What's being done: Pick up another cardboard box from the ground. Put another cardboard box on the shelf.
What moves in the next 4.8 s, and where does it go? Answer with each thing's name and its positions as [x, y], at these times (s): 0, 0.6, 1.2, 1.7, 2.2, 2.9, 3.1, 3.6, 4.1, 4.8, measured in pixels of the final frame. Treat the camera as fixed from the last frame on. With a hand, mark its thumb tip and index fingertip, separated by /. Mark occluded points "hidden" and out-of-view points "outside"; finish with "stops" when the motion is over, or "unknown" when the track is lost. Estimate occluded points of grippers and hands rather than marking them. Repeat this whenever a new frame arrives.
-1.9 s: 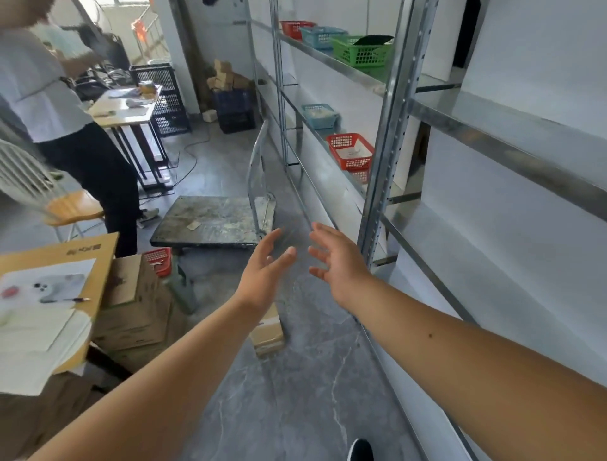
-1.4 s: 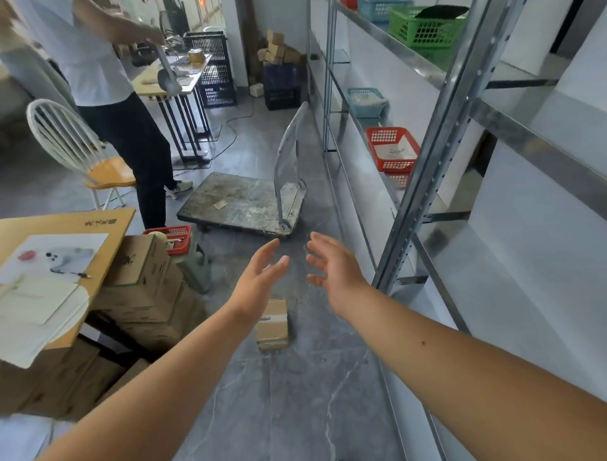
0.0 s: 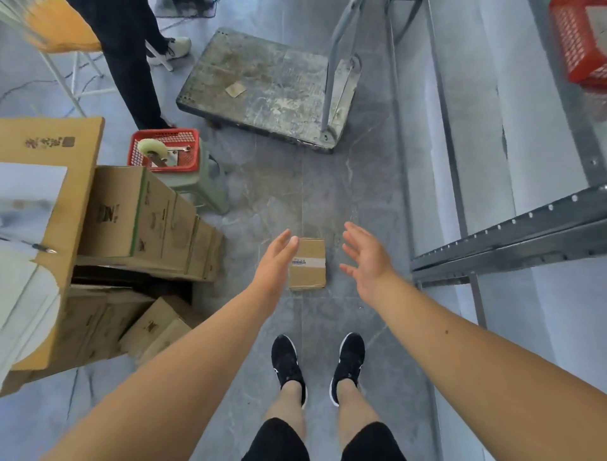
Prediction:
small taped cardboard box: [307, 263] [307, 263] [307, 263] [308, 264] [307, 264] [318, 236] [328, 226] [362, 175] [405, 29] hidden
left hand: [297, 237]/[288, 230] [292, 256]/[286, 257] [291, 253]/[286, 256] [292, 256]/[291, 260] [293, 251]/[291, 257] [300, 224]/[296, 228] [308, 213]/[305, 217] [332, 149]/[335, 158] outside unknown
right hand: [346, 226]/[345, 224] [332, 247]/[331, 247] [321, 250]/[321, 251] [320, 253]/[328, 254] [317, 254]/[317, 252] [333, 224]/[333, 221] [349, 213]/[346, 210] [407, 150]/[397, 146] outside unknown

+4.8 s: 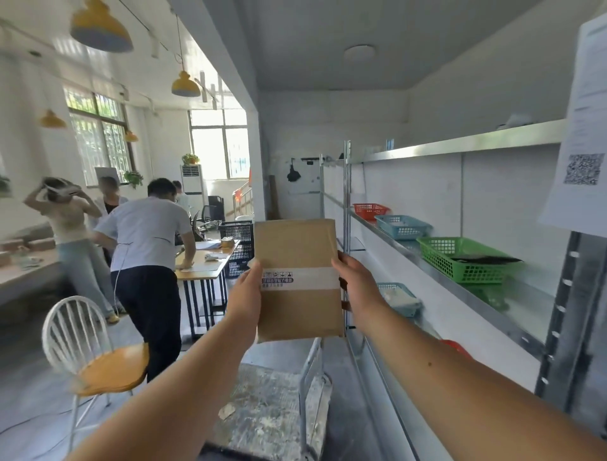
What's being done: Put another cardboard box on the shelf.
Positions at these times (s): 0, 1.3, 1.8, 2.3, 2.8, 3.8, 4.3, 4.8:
small taped cardboard box: [299, 279] [279, 244] [281, 232] [274, 237] [278, 238] [283, 228] [294, 221] [283, 218]
left hand: [258, 255]/[272, 270] [229, 225]/[247, 238] [218, 219]/[248, 230] [204, 206]/[232, 231] [193, 198]/[232, 214] [220, 176]/[241, 188] [249, 166]/[244, 164] [246, 200]/[221, 193]
right hand: [331, 262]/[324, 257] [334, 219]/[315, 228] [332, 204]/[313, 219] [336, 199]/[314, 220] [324, 211]/[311, 221] [317, 224]/[309, 204] [326, 218]/[327, 213] [341, 206]/[344, 219]

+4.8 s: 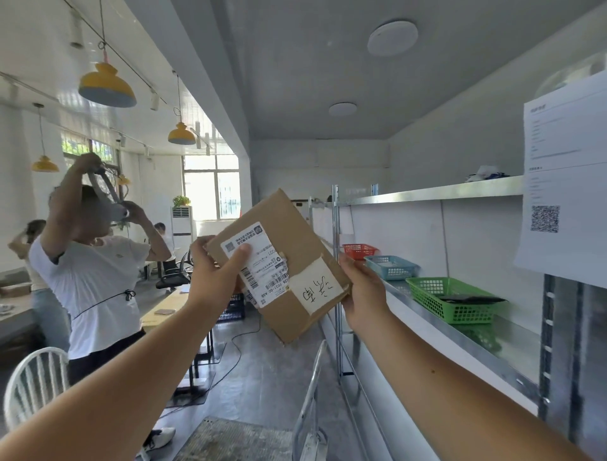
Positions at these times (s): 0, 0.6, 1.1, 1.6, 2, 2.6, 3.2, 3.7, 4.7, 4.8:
small taped cardboard box: [280, 265] [279, 249] [282, 247] [280, 246] [286, 254] [283, 252] [268, 245] [280, 247] [355, 258] [367, 259]
left hand: [244, 248]/[220, 241] [239, 252]/[214, 256] [216, 261]/[233, 262] [229, 274]/[215, 257] [235, 283]/[225, 241] [224, 254]/[228, 262] [219, 259]/[221, 255] [232, 244]/[243, 244] [298, 245]/[328, 252] [309, 247]/[340, 256]
right hand: [334, 254]/[336, 264] [315, 259]/[306, 261] [321, 256]/[320, 252] [325, 251]/[323, 250] [318, 246]/[301, 248] [326, 244]/[303, 248] [315, 242]/[300, 244] [326, 236]/[304, 242] [409, 251]/[387, 255] [419, 253]/[397, 257]

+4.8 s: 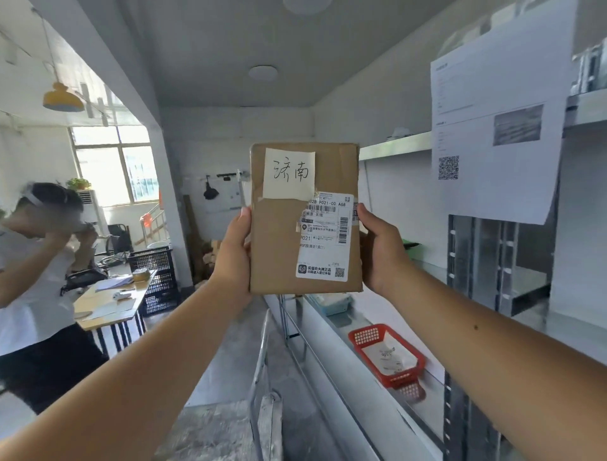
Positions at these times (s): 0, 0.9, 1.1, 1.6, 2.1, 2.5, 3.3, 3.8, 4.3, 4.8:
small taped cardboard box: [305, 218] [479, 238] [591, 251] hidden hidden hidden hidden hidden hidden hidden
left hand: [246, 212]/[279, 218] [390, 221]/[429, 226] [466, 221]/[500, 230] outside unknown
right hand: [353, 205]/[333, 213] [585, 225]/[540, 238] outside unknown

